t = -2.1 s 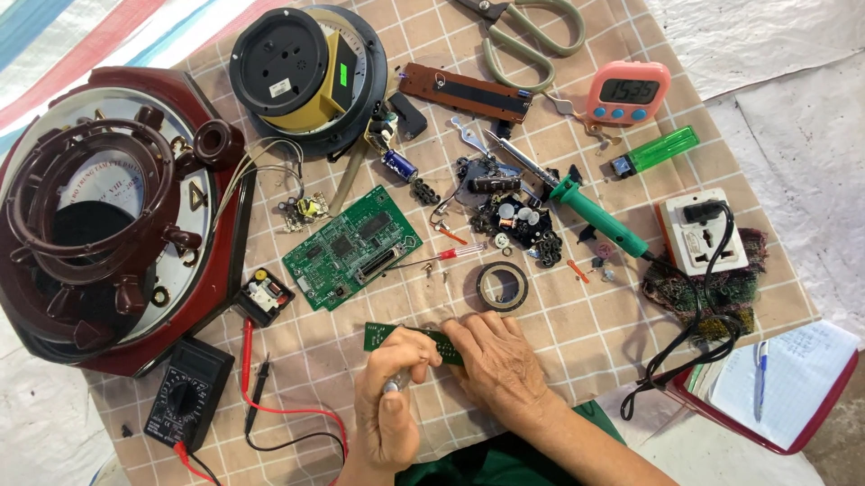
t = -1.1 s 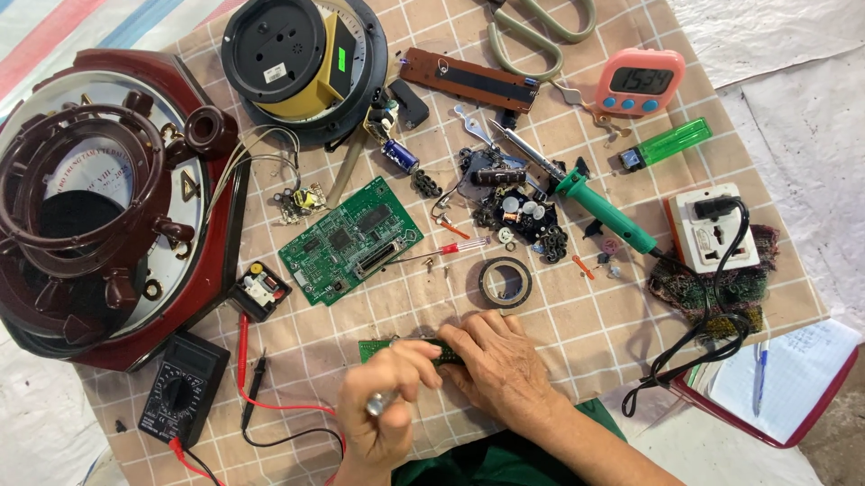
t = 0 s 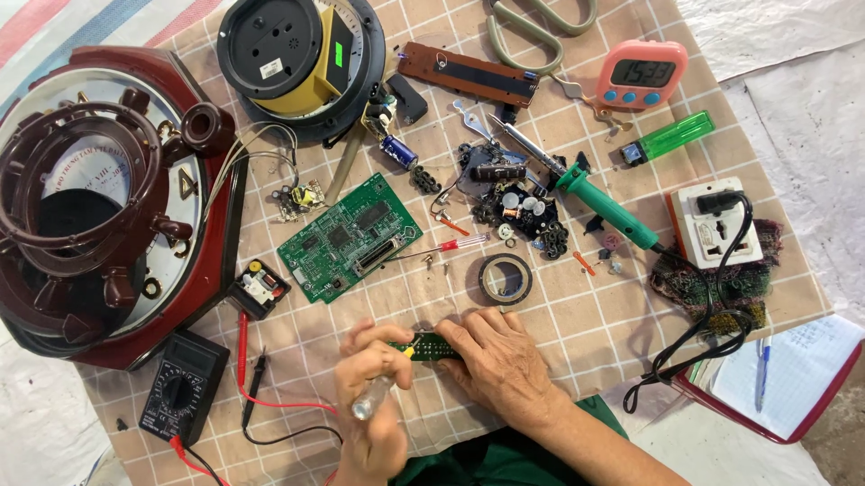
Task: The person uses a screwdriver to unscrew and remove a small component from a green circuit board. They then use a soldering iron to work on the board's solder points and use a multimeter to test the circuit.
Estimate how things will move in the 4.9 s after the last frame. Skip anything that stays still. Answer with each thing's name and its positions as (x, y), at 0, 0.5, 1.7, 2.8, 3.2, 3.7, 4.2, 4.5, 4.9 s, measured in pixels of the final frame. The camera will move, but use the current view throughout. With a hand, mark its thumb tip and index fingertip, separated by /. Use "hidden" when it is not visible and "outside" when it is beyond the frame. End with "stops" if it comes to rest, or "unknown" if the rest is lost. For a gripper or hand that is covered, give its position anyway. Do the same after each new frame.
narrow green circuit board: (420, 347) (420, 346) (415, 342) (428, 344) (428, 345) (407, 337) (402, 358) (399, 357) (389, 364)
yellow and clear screwdriver: (387, 378) (385, 378) (370, 402) (330, 367) (331, 368) (247, 392) (340, 359) (339, 366) (324, 395)
left hand: (377, 387)/(388, 364) (393, 395)/(388, 368) (393, 380)/(382, 372) (417, 350)/(412, 346) (414, 349)/(413, 350) (279, 360)/(287, 334) (365, 348)/(384, 342) (362, 358)/(382, 346) (344, 389)/(362, 367)
right hand: (436, 355)/(441, 327) (434, 354)/(442, 328) (432, 353)/(443, 326) (432, 354)/(444, 332) (435, 355)/(443, 331) (427, 357)/(437, 325) (431, 380)/(432, 333) (436, 366)/(428, 320) (444, 350)/(430, 313)

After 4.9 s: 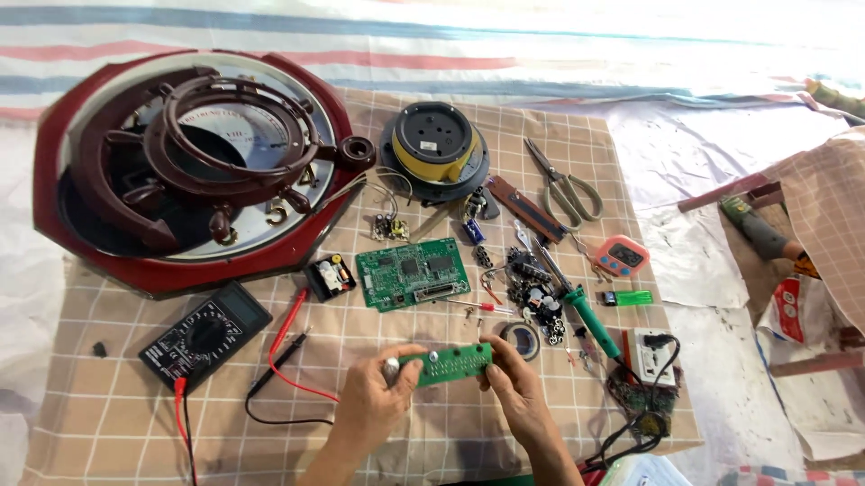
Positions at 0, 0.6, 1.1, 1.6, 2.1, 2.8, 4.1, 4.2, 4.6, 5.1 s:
narrow green circuit board: (447, 364) (458, 404) (456, 345) (443, 330) (434, 349) (451, 379) stops
yellow and clear screwdriver: (391, 370) (435, 383) (434, 370) (455, 396) (477, 388) (518, 374) (506, 360) (512, 371) (502, 353) (502, 349)
left hand: (418, 367)/(428, 359) (464, 384)/(465, 381) (454, 337)/(464, 332) (425, 320)/(444, 308) (418, 335)/(440, 323) (443, 368)/(466, 369) stops
right hand: (493, 367)/(481, 341) (500, 370)/(490, 357) (517, 370)/(505, 372) (460, 422)/(456, 393) (496, 456)/(477, 429) (517, 376)/(521, 378) (523, 390)/(526, 372) (544, 395)/(530, 371) (526, 379)/(524, 366) (534, 378)/(537, 361)

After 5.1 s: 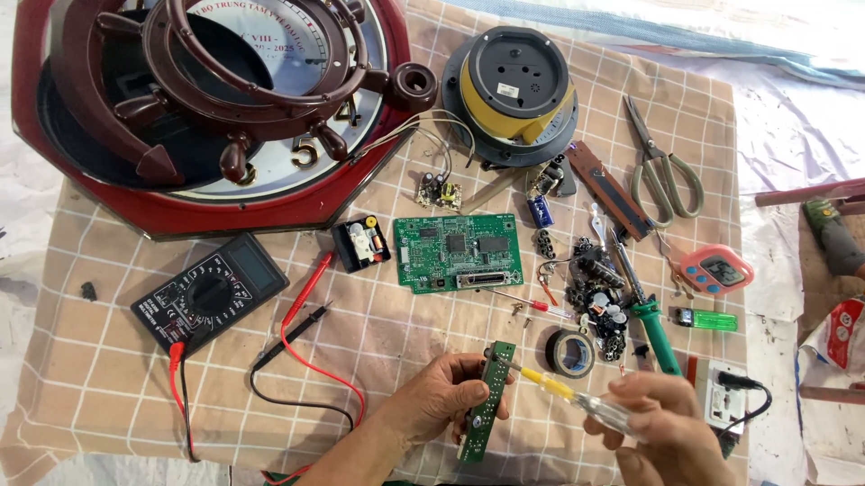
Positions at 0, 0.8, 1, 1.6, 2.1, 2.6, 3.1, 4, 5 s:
yellow and clear screwdriver: (573, 396) (577, 399) (570, 406) (569, 398) (568, 410) (564, 406) (569, 396) (577, 405) (575, 432)
right hand: (612, 446)/(623, 430) (599, 438)/(622, 404) (600, 446)/(605, 432) (617, 421)/(613, 439) (610, 449)/(600, 453) (587, 433)/(590, 430) (612, 432)/(604, 432) (616, 428)/(625, 424) (618, 460)/(638, 462)

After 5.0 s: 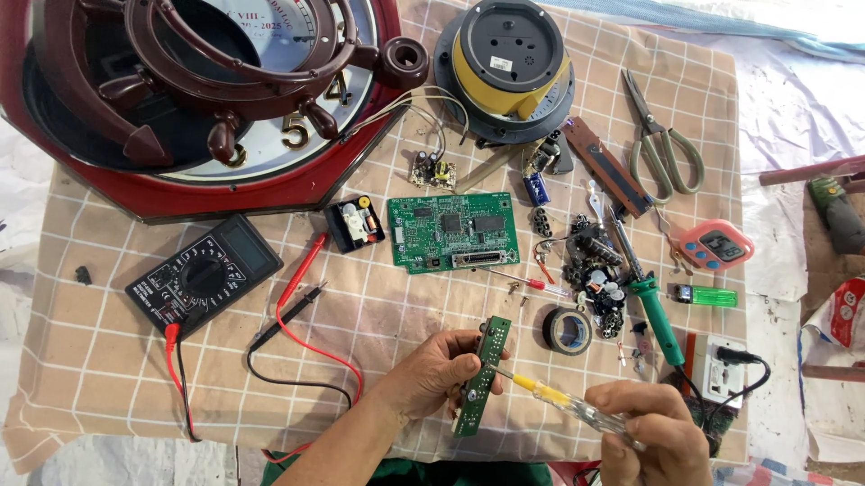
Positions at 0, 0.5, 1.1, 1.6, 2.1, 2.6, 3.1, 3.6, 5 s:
yellow and clear screwdriver: (570, 404) (558, 402) (577, 395) (582, 389) (549, 403) (548, 408) (549, 401) (542, 405) (532, 399)
left hand: (474, 358)/(505, 354) (473, 355)/(508, 344) (494, 380)/(510, 345) (491, 373)/(507, 335) (490, 397)/(495, 365) (500, 403)/(497, 384) (505, 397)/(501, 377) stops
right hand: (612, 430)/(632, 432) (604, 447)/(595, 438) (600, 410)/(602, 391) (624, 400)/(610, 390) (575, 420)/(577, 405) (551, 417)/(556, 400) (559, 402)/(563, 399) (552, 417)/(555, 401) (534, 412)/(531, 396)

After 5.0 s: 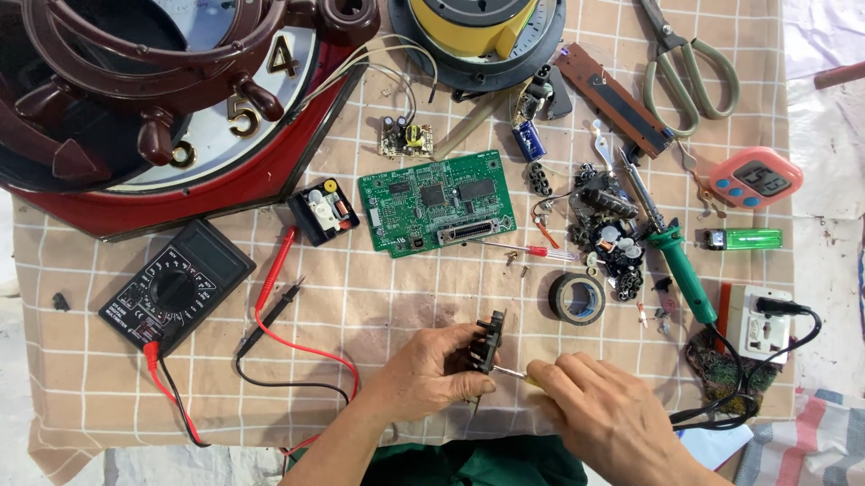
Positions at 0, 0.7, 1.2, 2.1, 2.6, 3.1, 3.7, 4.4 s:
narrow green circuit board: (487, 356) (488, 353) (486, 352) (486, 355) (480, 373) (472, 378) (479, 374) (490, 361)
yellow and clear screwdriver: (535, 381) (521, 366) (537, 373) (505, 366) (530, 353) (510, 344) (516, 360) (527, 362)
left hand: (494, 384)/(495, 359) (496, 378)/(497, 343) (495, 380)/(499, 344) (498, 382)/(501, 337) (479, 380)/(494, 315) (465, 379)/(494, 321) (481, 387)/(496, 320) (500, 389)/(500, 315)
right hand: (538, 394)/(534, 378) (544, 367)/(531, 360) (527, 385)/(527, 364) (534, 374)/(510, 361) (542, 377)/(527, 347) (528, 368)/(507, 325) (538, 366)/(523, 356) (539, 377)/(519, 349)

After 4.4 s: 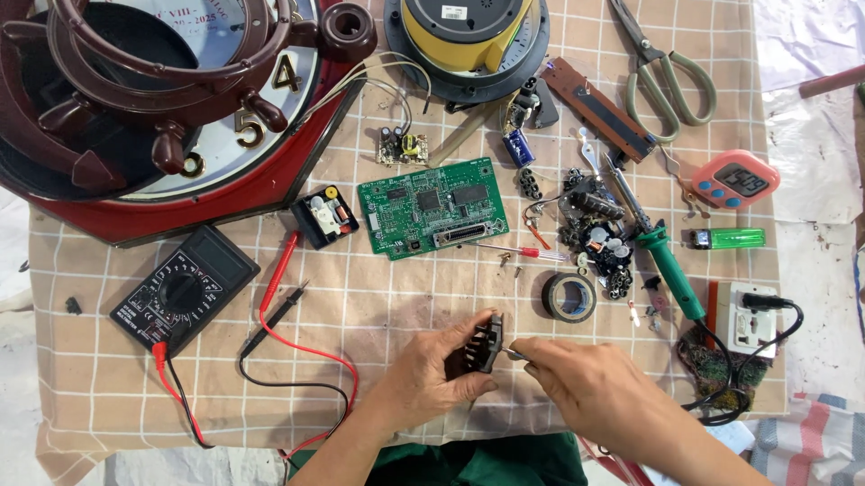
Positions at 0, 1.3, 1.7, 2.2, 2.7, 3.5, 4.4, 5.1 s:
narrow green circuit board: (484, 355) (486, 373) (498, 380) (494, 373) (491, 377) (491, 400) (490, 357) (499, 359)
yellow and clear screwdriver: (520, 356) (544, 388) (529, 395) hidden hidden hidden (548, 363) hidden
left hand: (494, 381)/(493, 312) (497, 409)/(493, 330) (506, 419)/(504, 341) (504, 406)/(501, 332) (505, 409)/(494, 330) (496, 406)/(511, 343) (504, 383)/(492, 322) (513, 389)/(499, 320)
right hand: (532, 370)/(513, 345) (522, 397)/(528, 384) (528, 400)/(531, 409) (530, 384)/(526, 385) (543, 372)/(519, 355) (542, 379)/(537, 366) (514, 356)/(514, 341) (536, 359)/(522, 340)

